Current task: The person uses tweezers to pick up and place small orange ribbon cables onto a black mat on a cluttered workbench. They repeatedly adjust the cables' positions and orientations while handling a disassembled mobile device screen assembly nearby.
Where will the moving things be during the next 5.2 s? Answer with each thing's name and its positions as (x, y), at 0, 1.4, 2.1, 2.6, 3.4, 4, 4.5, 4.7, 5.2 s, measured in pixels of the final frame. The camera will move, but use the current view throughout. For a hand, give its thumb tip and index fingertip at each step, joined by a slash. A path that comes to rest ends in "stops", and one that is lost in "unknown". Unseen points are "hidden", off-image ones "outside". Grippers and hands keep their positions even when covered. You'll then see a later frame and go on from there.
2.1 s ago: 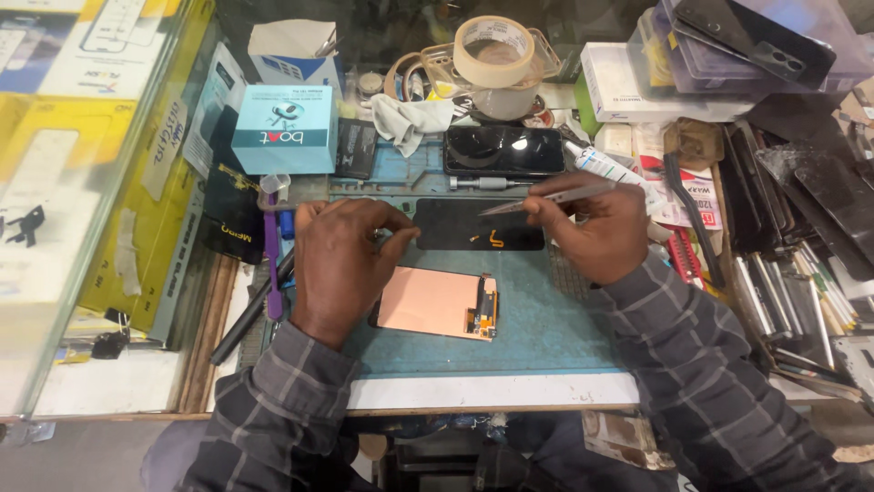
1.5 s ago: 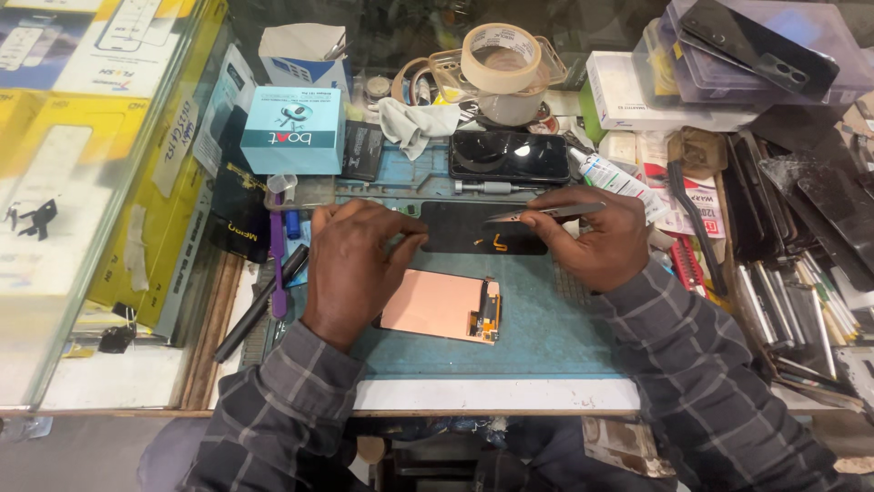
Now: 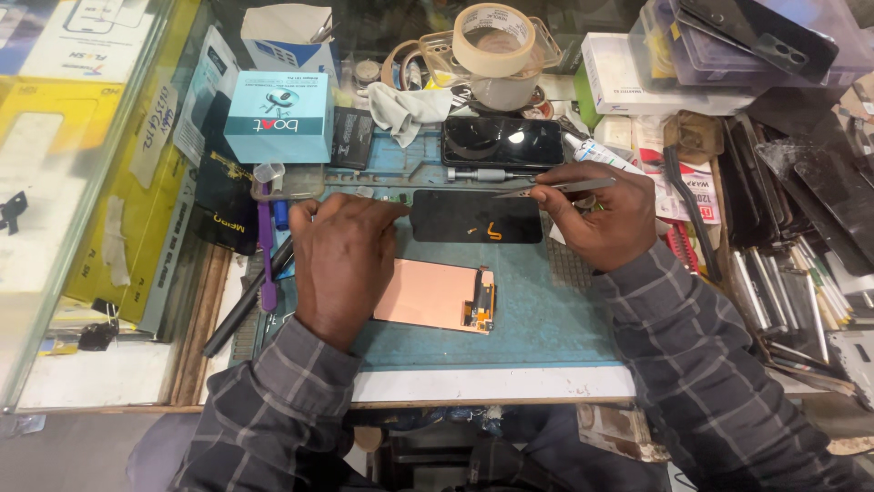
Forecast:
metal tweezers: (554, 189) (551, 193) (557, 192) (556, 192) (570, 182) (610, 148) (626, 152) (623, 152) (574, 181)
left hand: (388, 230)/(403, 211) (399, 225)/(393, 230) (391, 233)/(405, 227) (383, 237)/(402, 229) (412, 243)/(420, 201) (365, 234)/(379, 142) (305, 242)/(391, 145) (357, 230)/(371, 136) (447, 262)/(447, 241)
right hand: (534, 191)/(544, 179) (531, 195)/(540, 186) (537, 193)/(545, 183) (535, 190)/(543, 180) (554, 180)/(552, 177) (643, 133)/(619, 139) (677, 135)/(631, 139) (658, 132)/(615, 140) (555, 183)/(555, 165)

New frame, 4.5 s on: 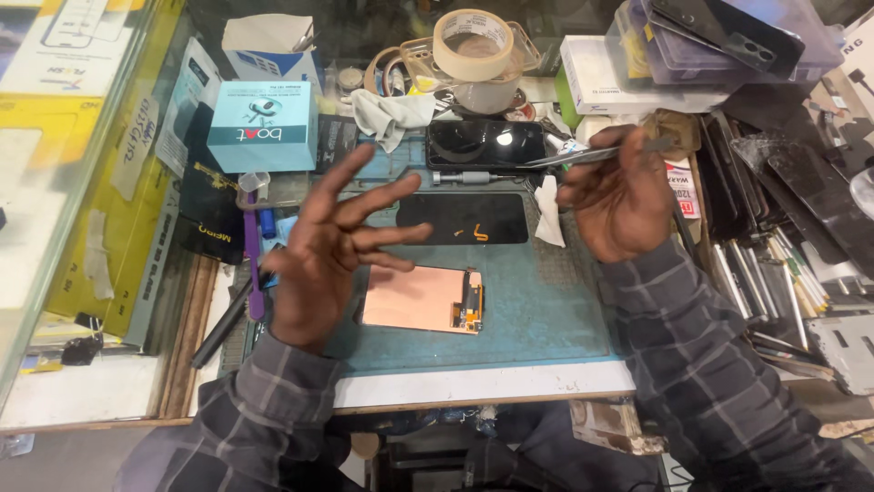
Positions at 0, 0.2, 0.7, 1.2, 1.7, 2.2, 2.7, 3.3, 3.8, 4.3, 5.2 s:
metal tweezers: (598, 153) (595, 153) (548, 182) (516, 203) (514, 203) (511, 206) (512, 208) (506, 213) (508, 213) (512, 209) (520, 199)
left hand: (275, 250)/(364, 152) (328, 237)/(345, 144) (427, 266)/(426, 245) (428, 277)/(423, 261) (425, 277)/(423, 266) (427, 277)/(422, 266) (427, 278)/(422, 267) (427, 277)/(423, 264) (426, 278)/(422, 265) (426, 280)/(422, 265) (442, 289)/(431, 254)
right hand: (646, 135)/(601, 140) (628, 133)/(588, 142) (529, 185)/(529, 168) (502, 206)/(505, 199) (504, 205)/(501, 201) (498, 211)/(497, 206) (500, 213)/(501, 209) (496, 221)/(497, 218) (497, 220)/(497, 215) (499, 215)/(500, 212) (508, 199)/(510, 199)

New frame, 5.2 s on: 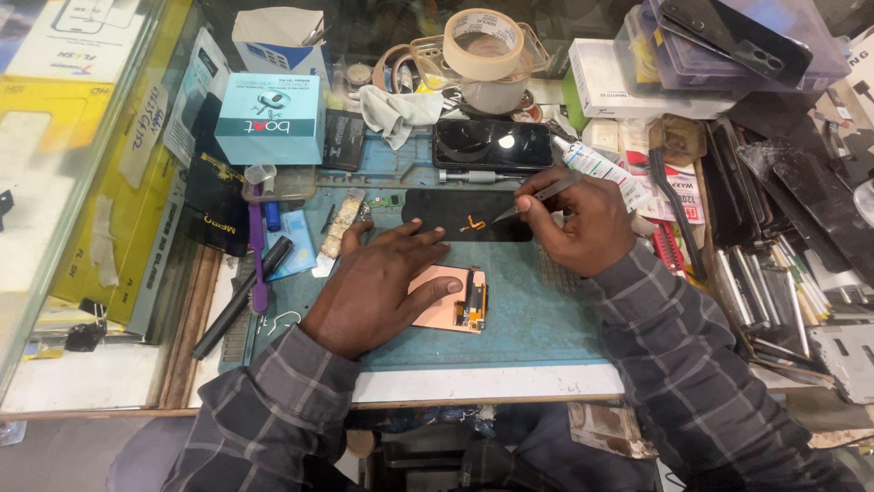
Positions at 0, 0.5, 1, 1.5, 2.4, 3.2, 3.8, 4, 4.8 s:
metal tweezers: (534, 200) (541, 192) (547, 176) (551, 174) (549, 197) (532, 201) (523, 201) (523, 203) (519, 207)
left hand: (454, 288)/(442, 253) (455, 278)/(446, 222) (455, 274)/(442, 192) (447, 283)/(445, 191) (450, 278)/(440, 275) (486, 331)/(481, 248) (489, 326)/(474, 247) (491, 326)/(472, 245) (482, 303)/(460, 249)
right hand: (522, 199)/(524, 199) (535, 189)/(530, 184) (557, 166)/(538, 171) (564, 161)/(540, 168) (527, 208)/(545, 213) (515, 206)/(526, 202) (514, 206)/(512, 199) (511, 207)/(511, 200) (505, 213)/(507, 206)

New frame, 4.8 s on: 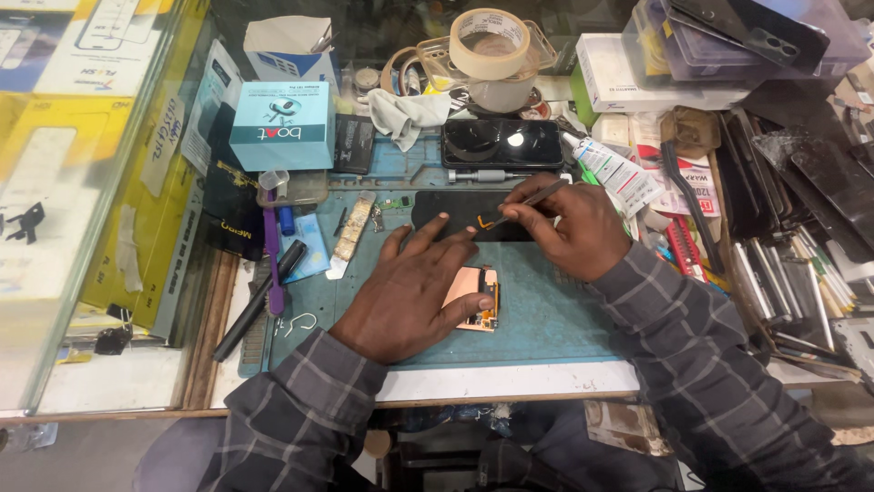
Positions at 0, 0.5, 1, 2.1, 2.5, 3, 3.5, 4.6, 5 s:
left hand: (490, 300)/(467, 247) (489, 303)/(467, 251) (488, 303)/(466, 255) (489, 303)/(467, 257) (488, 302)/(468, 256) (486, 299)/(465, 233) (495, 292)/(469, 231) (489, 298)/(465, 230) (489, 297)/(461, 228)
right hand: (511, 209)/(513, 203) (504, 222)/(503, 220) (504, 223)/(503, 221) (506, 223)/(503, 221) (504, 224)/(502, 223) (504, 222)/(502, 219) (500, 223)/(499, 222) (512, 210)/(510, 210) (513, 213)/(512, 211)

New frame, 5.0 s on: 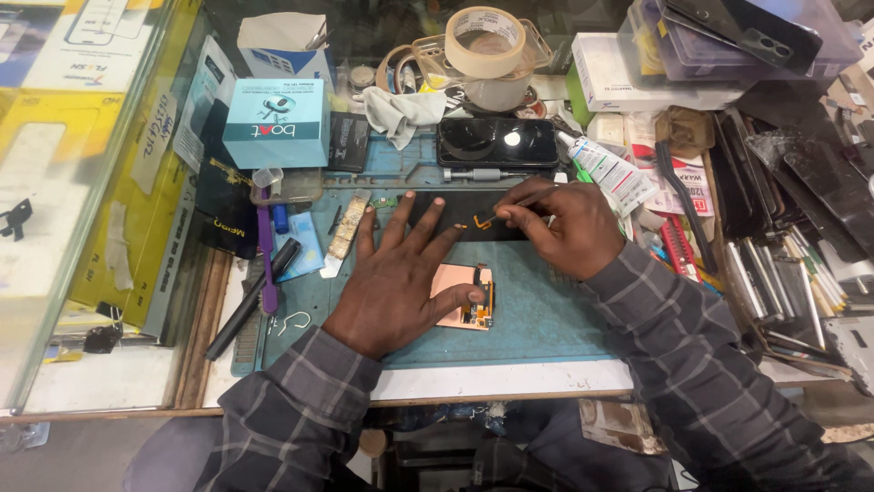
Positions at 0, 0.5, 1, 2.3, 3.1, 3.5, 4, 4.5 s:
metal tweezers: (519, 206) (519, 208) (540, 193) (500, 209) (505, 206) (505, 207) (503, 204) (498, 203)
right hand: (507, 212)/(506, 210) (504, 214)/(502, 213) (523, 186)/(520, 195) (503, 219)/(484, 207) (494, 215)/(498, 206) (495, 214)/(494, 205) (489, 214)/(499, 206) (482, 218)/(494, 210)

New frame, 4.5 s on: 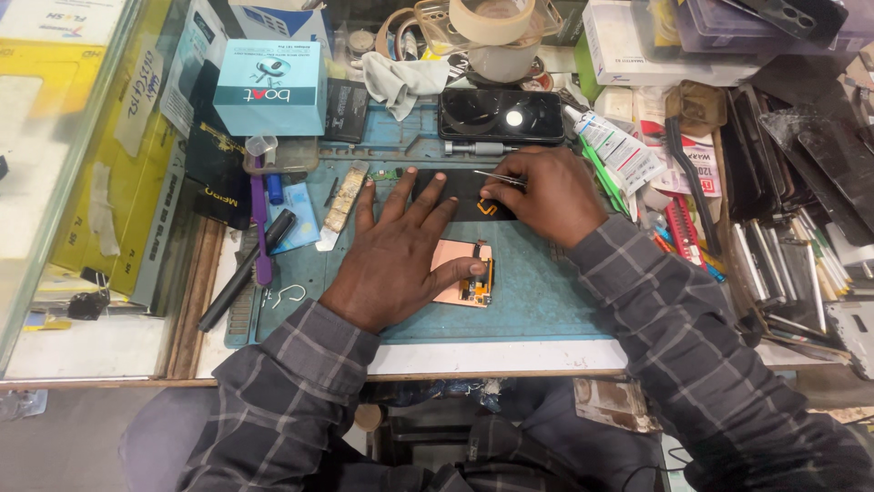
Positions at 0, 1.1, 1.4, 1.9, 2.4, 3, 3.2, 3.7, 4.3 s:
metal tweezers: (503, 178) (502, 180) (501, 182) (501, 181) (501, 180) (508, 178) (521, 170) (563, 124) (535, 160)
right hand: (485, 193)/(497, 185) (484, 193)/(497, 187) (481, 195)/(497, 187) (480, 195)/(497, 187) (480, 196)/(498, 188) (486, 185)/(500, 178) (497, 172)/(508, 173) (539, 132)/(539, 122) (503, 173)/(508, 171)

